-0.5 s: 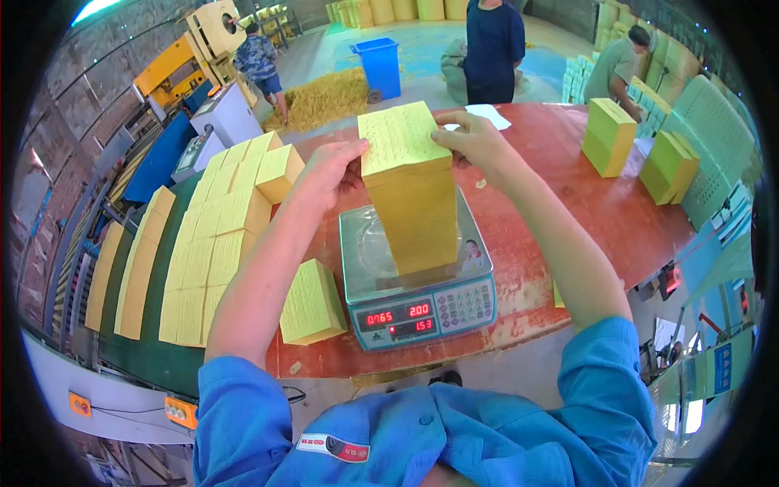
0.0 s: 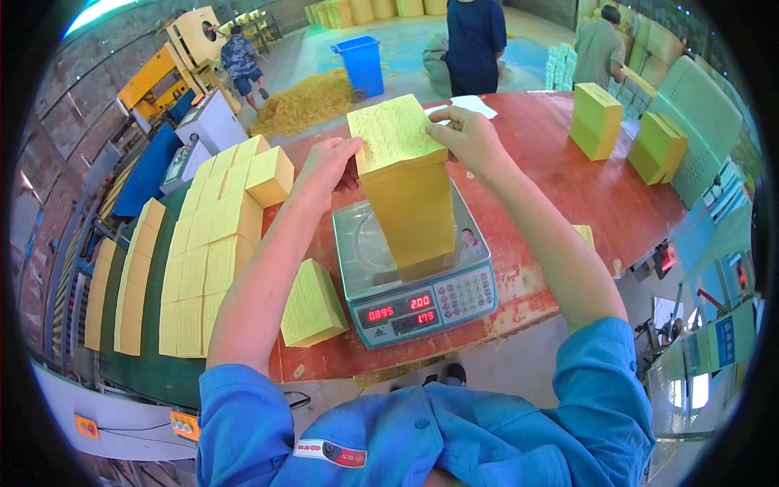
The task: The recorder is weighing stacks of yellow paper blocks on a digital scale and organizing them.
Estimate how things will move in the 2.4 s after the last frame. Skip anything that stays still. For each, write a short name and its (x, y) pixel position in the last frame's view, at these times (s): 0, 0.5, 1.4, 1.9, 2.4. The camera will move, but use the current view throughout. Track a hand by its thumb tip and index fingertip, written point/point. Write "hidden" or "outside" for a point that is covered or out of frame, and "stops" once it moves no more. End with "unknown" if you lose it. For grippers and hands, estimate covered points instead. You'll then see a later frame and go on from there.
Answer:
tall stack of yellow paper: (405, 185) (401, 231) stops
thin sheaf of yellow paper: (306, 304) (306, 304) (306, 304) (298, 297) (304, 339)
left hand: (361, 139)/(361, 155) (265, 259)/(268, 252) (302, 335)/(296, 323) (304, 331)/(301, 323) (292, 370)/(281, 354)
right hand: (428, 128)/(429, 123) (522, 209)/(514, 203) (489, 328)/(482, 323) (461, 332)/(451, 327) (330, 349)/(330, 332)

